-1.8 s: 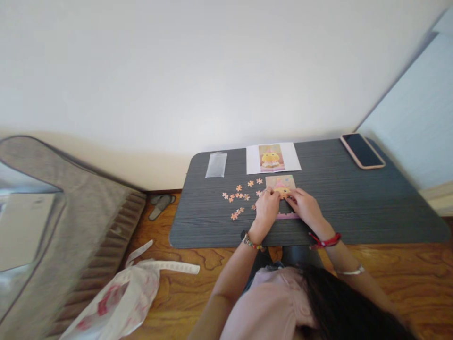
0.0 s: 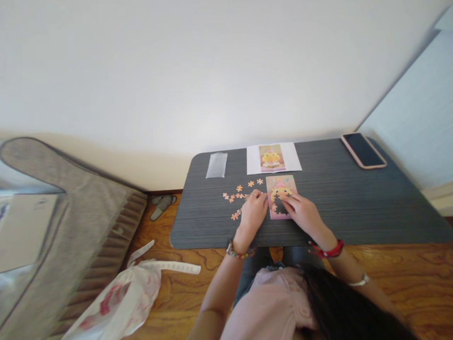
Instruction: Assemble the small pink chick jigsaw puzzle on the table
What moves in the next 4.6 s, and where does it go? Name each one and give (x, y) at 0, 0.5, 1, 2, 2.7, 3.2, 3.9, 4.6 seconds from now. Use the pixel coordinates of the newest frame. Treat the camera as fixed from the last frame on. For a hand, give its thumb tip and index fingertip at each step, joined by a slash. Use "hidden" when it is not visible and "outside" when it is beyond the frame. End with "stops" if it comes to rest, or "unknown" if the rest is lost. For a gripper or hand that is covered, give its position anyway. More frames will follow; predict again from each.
yellow jigsaw piece: (239, 188) (239, 188) (239, 188) (261, 195) (273, 198) (279, 201) (287, 196) (288, 197)
left hand: (266, 200)/(268, 197) (238, 210)/(240, 206) (236, 193)/(237, 192) (259, 195)/(260, 197) (270, 201)/(272, 199) (274, 202)/(276, 202) (281, 203)/(283, 200) (284, 203)/(286, 200)
right hand: (285, 203)/(281, 203) (268, 210)/(267, 212) (271, 214)/(269, 216) (280, 202)/(276, 203) (279, 199)/(277, 203) (284, 203)/(282, 202) (294, 200)/(292, 202) (291, 201)/(291, 204)

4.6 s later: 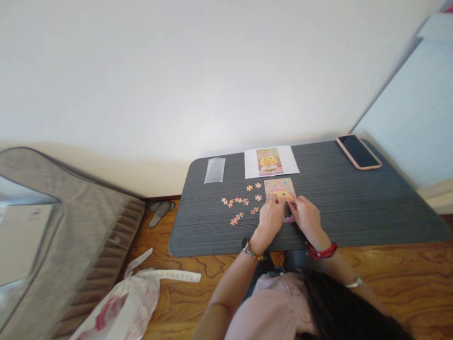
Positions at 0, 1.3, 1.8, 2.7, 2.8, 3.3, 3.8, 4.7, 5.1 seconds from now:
yellow and pink jigsaw piece: (249, 187) (249, 187) (249, 187) (249, 187) (249, 187) (250, 192) (272, 201) stops
left hand: (283, 206)/(285, 203) (281, 206)/(284, 203) (283, 205)/(285, 202) (247, 191)/(247, 192) (248, 188)/(248, 190) (250, 193)/(247, 193) (274, 206)/(269, 204) (272, 208)/(272, 201) (273, 208)/(274, 203)
right hand: (290, 204)/(290, 206) (295, 210)/(289, 203) (294, 209)/(288, 204) (288, 212)/(282, 212) (289, 214)/(283, 213) (289, 214)/(283, 214) (278, 202)/(275, 201) stops

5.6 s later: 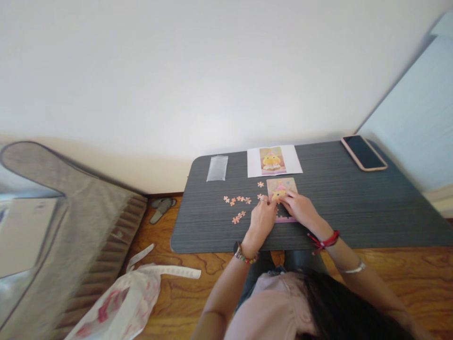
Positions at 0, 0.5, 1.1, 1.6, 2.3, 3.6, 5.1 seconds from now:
left hand: (275, 207)/(276, 205) (274, 208)/(276, 203) (271, 206)/(271, 192) (270, 206)/(269, 192) (251, 205)/(250, 193) (234, 220)/(234, 218) (242, 198)/(244, 199)
right hand: (282, 202)/(279, 203) (286, 208)/(279, 203) (299, 203)/(295, 190) (297, 204)/(292, 191) (300, 206)/(294, 194) (240, 198)/(241, 197) (252, 195)/(250, 196)

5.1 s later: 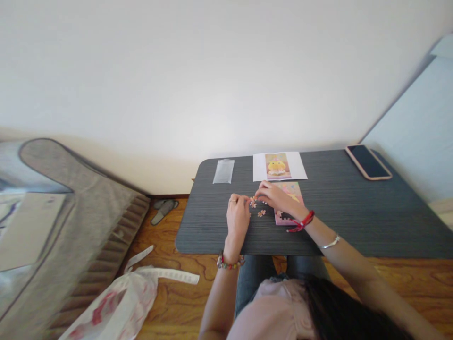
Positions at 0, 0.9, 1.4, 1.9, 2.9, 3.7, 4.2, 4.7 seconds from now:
peach-pink jigsaw piece: (253, 198) (285, 206) (284, 207) (284, 207) hidden hidden hidden hidden
left hand: (247, 201)/(250, 202) (277, 206)/(277, 205) (276, 207)/(276, 207) (275, 212)/(278, 211) (274, 216)/(278, 210) (279, 212)/(282, 210) (277, 213)/(276, 200) (263, 215)/(263, 206)
right hand: (258, 198)/(256, 199) (288, 206)/(287, 209) (287, 207)/(286, 210) (288, 207)/(287, 210) (289, 211)/(284, 210) (306, 208)/(301, 203) (303, 209)/(300, 202) (303, 211)/(299, 204)

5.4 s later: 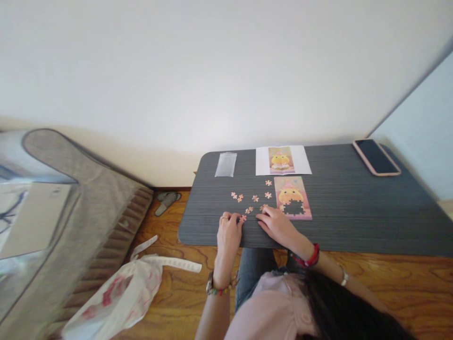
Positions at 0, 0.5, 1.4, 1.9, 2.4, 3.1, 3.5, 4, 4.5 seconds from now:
orange-pink jigsaw piece: (240, 197) (240, 197) (240, 197) (240, 197) (241, 202) (243, 206) (256, 208) (279, 214) (297, 203)
left hand: (241, 220)/(241, 219) (242, 220)/(245, 219) (244, 222)/(248, 220) (239, 200)/(237, 200) (238, 205)/(237, 206) (241, 208)/(240, 210) (252, 212)/(252, 210) (277, 217)/(276, 216) (293, 206)/(292, 203)
right hand: (260, 222)/(257, 221) (251, 220)/(252, 223) (252, 220)/(254, 223) (259, 215)/(259, 218) (262, 209)/(262, 212) (257, 213)/(259, 214) (263, 212)/(258, 208) (285, 216)/(280, 217) (303, 205)/(300, 206)

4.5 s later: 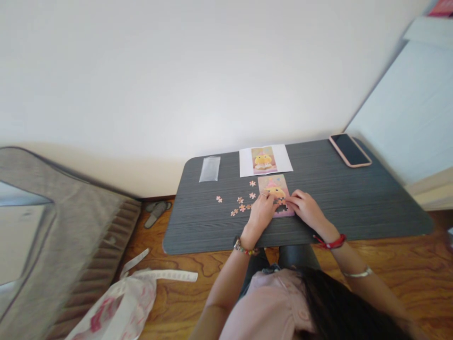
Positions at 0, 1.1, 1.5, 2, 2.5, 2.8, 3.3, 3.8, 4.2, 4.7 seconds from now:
pink jigsaw piece: (242, 207) (242, 207) (243, 207) (244, 208) (249, 208) (267, 210) (276, 201) stops
left hand: (278, 204)/(276, 202) (277, 202)/(278, 203) (258, 207)/(259, 203) (243, 210)/(243, 209) (246, 211)/(245, 209) (264, 215)/(264, 212) (274, 204)/(272, 202) (273, 201)/(272, 199) (274, 201)/(273, 199) (273, 204)/(274, 204)
right hand: (287, 202)/(284, 203) (288, 204)/(286, 204) (280, 205)/(276, 205) (270, 215)/(268, 216) (262, 215)/(256, 210) (272, 215)/(268, 212) (280, 203)/(277, 202) stops

